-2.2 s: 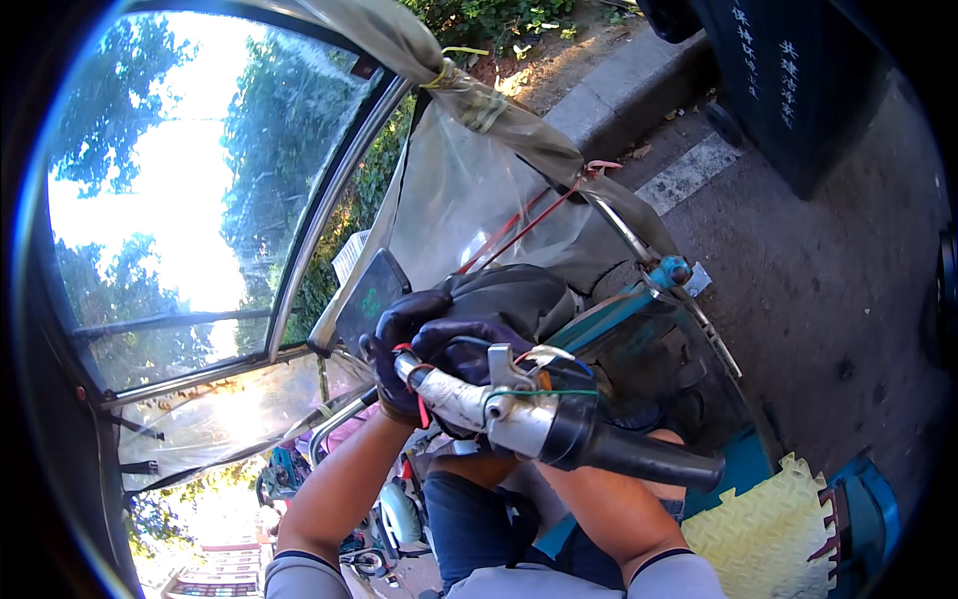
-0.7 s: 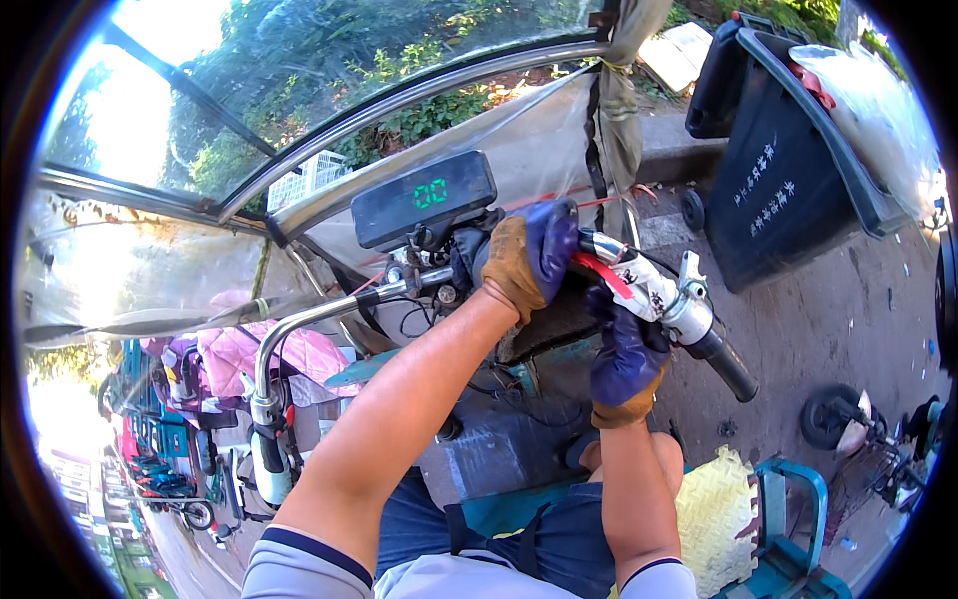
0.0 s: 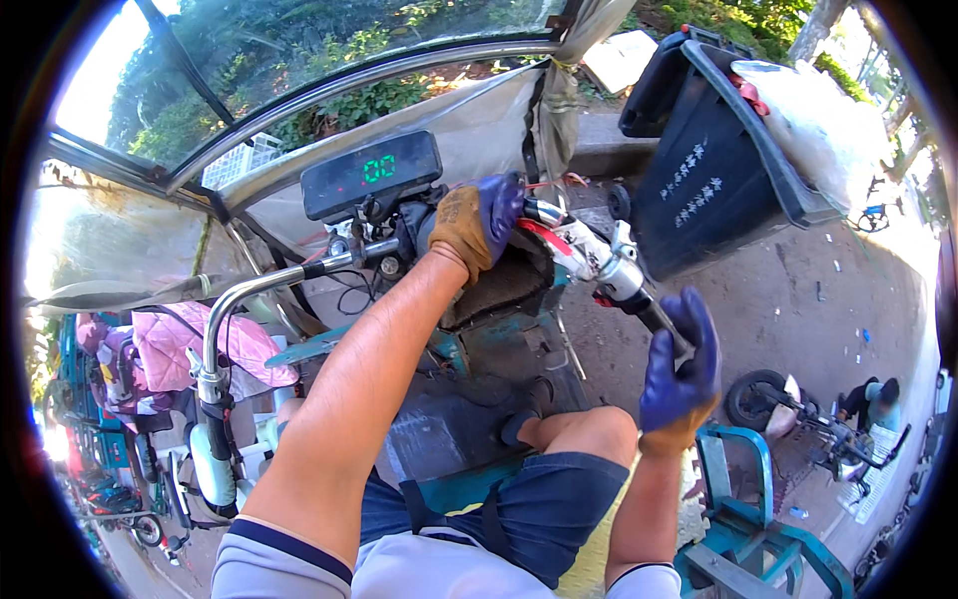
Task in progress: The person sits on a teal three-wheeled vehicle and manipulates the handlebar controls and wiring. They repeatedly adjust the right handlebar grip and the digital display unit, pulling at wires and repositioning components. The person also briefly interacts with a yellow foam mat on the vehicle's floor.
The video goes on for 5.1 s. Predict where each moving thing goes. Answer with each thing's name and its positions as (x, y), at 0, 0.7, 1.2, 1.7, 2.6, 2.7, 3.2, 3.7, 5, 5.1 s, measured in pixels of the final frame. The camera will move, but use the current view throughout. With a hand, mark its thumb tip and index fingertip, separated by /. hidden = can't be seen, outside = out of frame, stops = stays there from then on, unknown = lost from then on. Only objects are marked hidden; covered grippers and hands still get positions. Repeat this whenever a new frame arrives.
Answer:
black throttle grip: (656, 319) (648, 295) (646, 292) (643, 298) (610, 270) (610, 272) (630, 281) (653, 294) (637, 290) (638, 289)
left hand: (515, 189)/(507, 196) (194, 403)/(196, 392) (213, 403)/(220, 398) (211, 400)/(217, 393) (218, 406)/(215, 395) (217, 407)/(213, 394) (216, 404)/(213, 393) (210, 401)/(216, 391) (214, 392)/(194, 364) (243, 382)/(216, 348)
right hand: (647, 335)/(669, 294) (629, 300)/(635, 289) (639, 297)/(645, 283) (623, 309)/(662, 245) (575, 253)/(600, 207) (574, 251)/(600, 203) (599, 279)/(642, 200) (630, 305)/(636, 285) (620, 301)/(623, 286) (621, 301)/(623, 286)

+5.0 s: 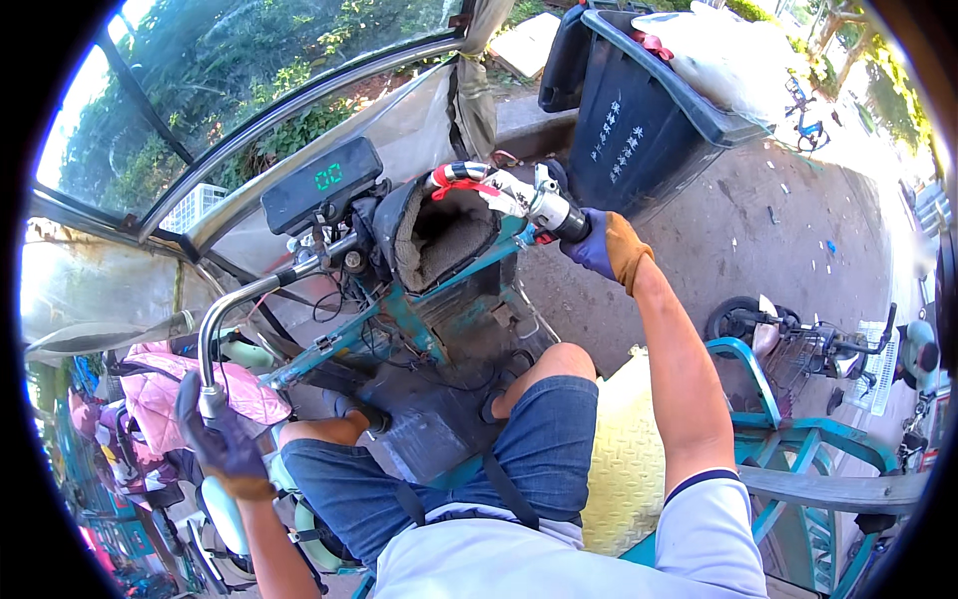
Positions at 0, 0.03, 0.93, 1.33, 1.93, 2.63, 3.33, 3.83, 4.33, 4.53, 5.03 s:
black throttle grip: (581, 231) (582, 230) (578, 233) (577, 236) (576, 254) (570, 256) (570, 259) (566, 263) (578, 240) (576, 237) (561, 235)
left hand: (219, 399)/(196, 377) (245, 379)/(216, 350) (471, 213)/(508, 157) (487, 222)/(502, 157) (479, 236)/(498, 180) (475, 234)/(490, 180) (475, 233)/(491, 182) (483, 237)/(496, 178) (487, 224)/(486, 167) (467, 214)/(485, 166) (455, 209)/(478, 168)
right hand: (567, 243)/(567, 232) (568, 243)/(568, 231) (570, 248)/(567, 236) (568, 252)/(566, 239) (556, 279)/(559, 245) (575, 282)/(575, 261) (575, 286)/(571, 262) (571, 287)/(570, 276) (563, 272)/(560, 258) (566, 268)/(561, 255) (563, 257)/(560, 253)

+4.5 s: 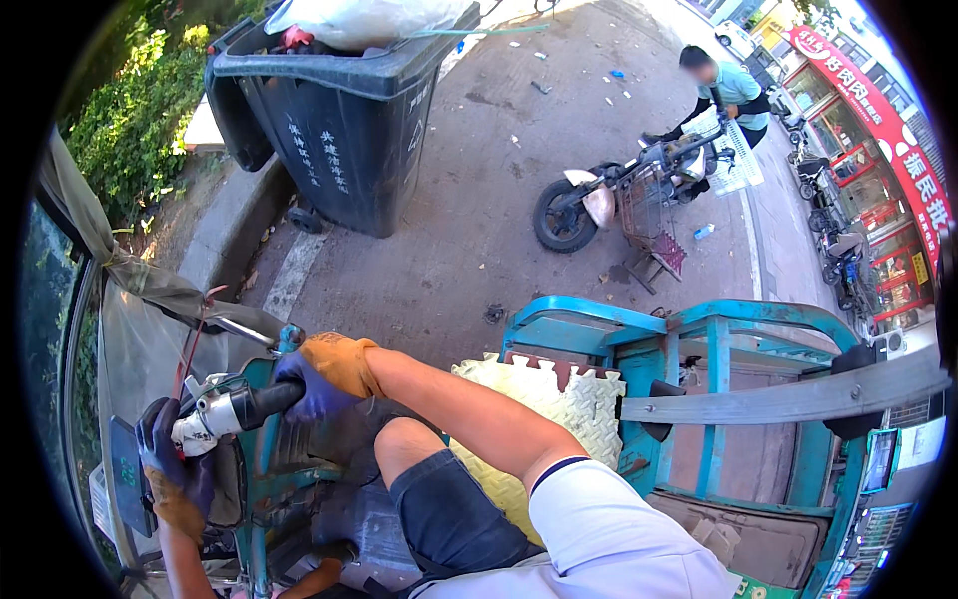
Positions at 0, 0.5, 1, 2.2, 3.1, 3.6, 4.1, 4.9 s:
black throttle grip: (271, 400) (268, 396) (268, 394) (295, 392) stops
left hand: (200, 445)/(169, 403) (195, 438)/(171, 398) (195, 434)/(172, 396) (192, 462)/(195, 425) (193, 499)/(204, 466) (194, 500)/(206, 466) (185, 442)/(180, 415) (162, 442)/(157, 424)
right hand: (298, 417)/(290, 397) (297, 392)/(295, 384) (293, 394)/(287, 379) (480, 389)/(477, 361) (486, 409)/(486, 388) (485, 408)/(481, 385) (479, 390)/(477, 366) (473, 382)/(470, 364)

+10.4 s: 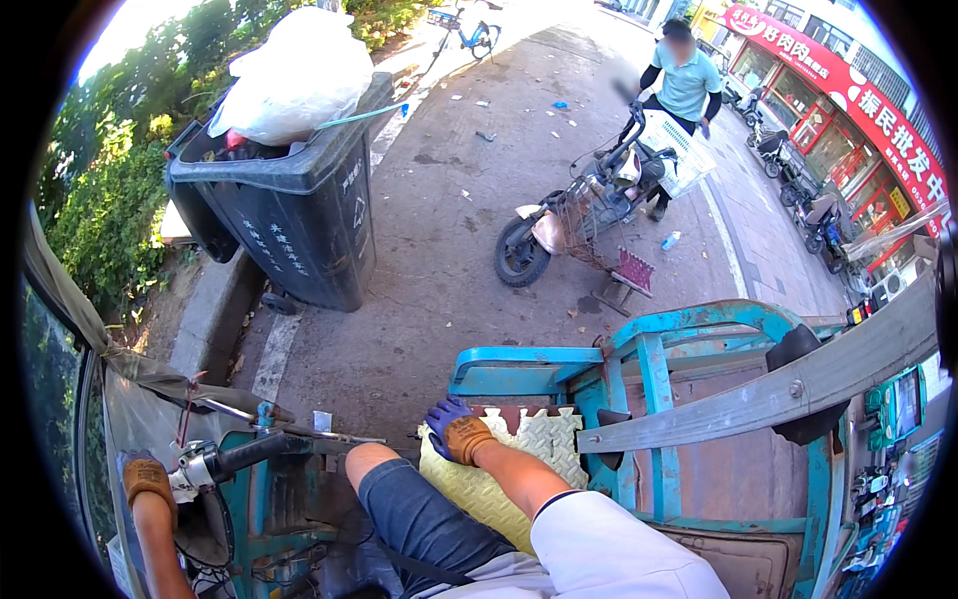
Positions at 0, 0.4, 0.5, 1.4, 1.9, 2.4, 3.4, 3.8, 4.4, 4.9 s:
black throttle grip: (250, 452) (250, 452) (250, 452) (250, 452) (250, 452) (250, 452) (250, 452) (250, 452) (236, 438) (249, 431)
left hand: (168, 509)/(156, 488) (166, 508)/(156, 489) (167, 508)/(157, 489) (168, 510)/(154, 482) (167, 512)/(154, 485) (169, 515)/(158, 495) (225, 571)/(179, 546) unknown
right hand: (432, 436)/(431, 421) (430, 434)/(431, 422) (430, 435)/(432, 422) (432, 436)/(431, 422) (431, 436)/(431, 422) (431, 437)/(430, 421) (445, 427)/(438, 412) (433, 410)/(427, 385) (240, 443)/(208, 400) (249, 431)/(226, 393)

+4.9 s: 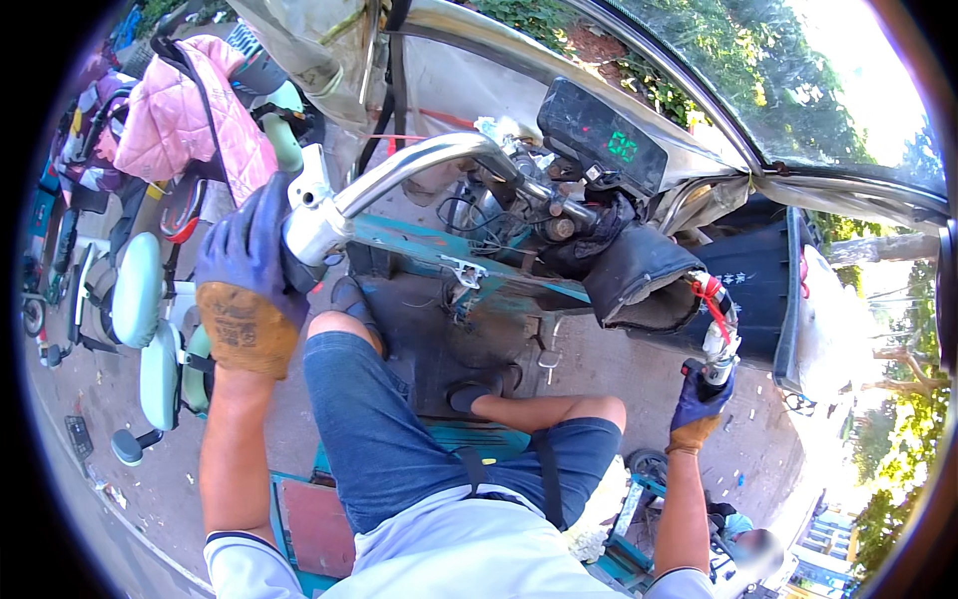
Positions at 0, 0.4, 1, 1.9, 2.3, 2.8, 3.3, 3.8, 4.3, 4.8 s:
dark padded handlebar muff: (644, 280) (644, 280) (644, 280) (644, 280) (636, 287) (629, 290) (626, 289) (627, 285) (623, 289) (617, 291)
left hand: (284, 256)/(279, 169) (292, 213)/(297, 127) (316, 273)/(313, 193) (530, 247)/(508, 225) (535, 234)/(517, 217) (531, 243)/(522, 231) (532, 234)/(522, 227) (534, 235)/(524, 232) (535, 239)/(529, 229) (537, 231)/(529, 222)
right hand: (696, 372)/(726, 361) (682, 387)/(714, 376) (681, 370)/(722, 364) (755, 374)/(772, 348) (611, 252)/(600, 210) (601, 228)/(612, 226) (600, 239)/(599, 213) (598, 226)/(597, 203) (636, 212)/(646, 207) (631, 227)/(641, 226)

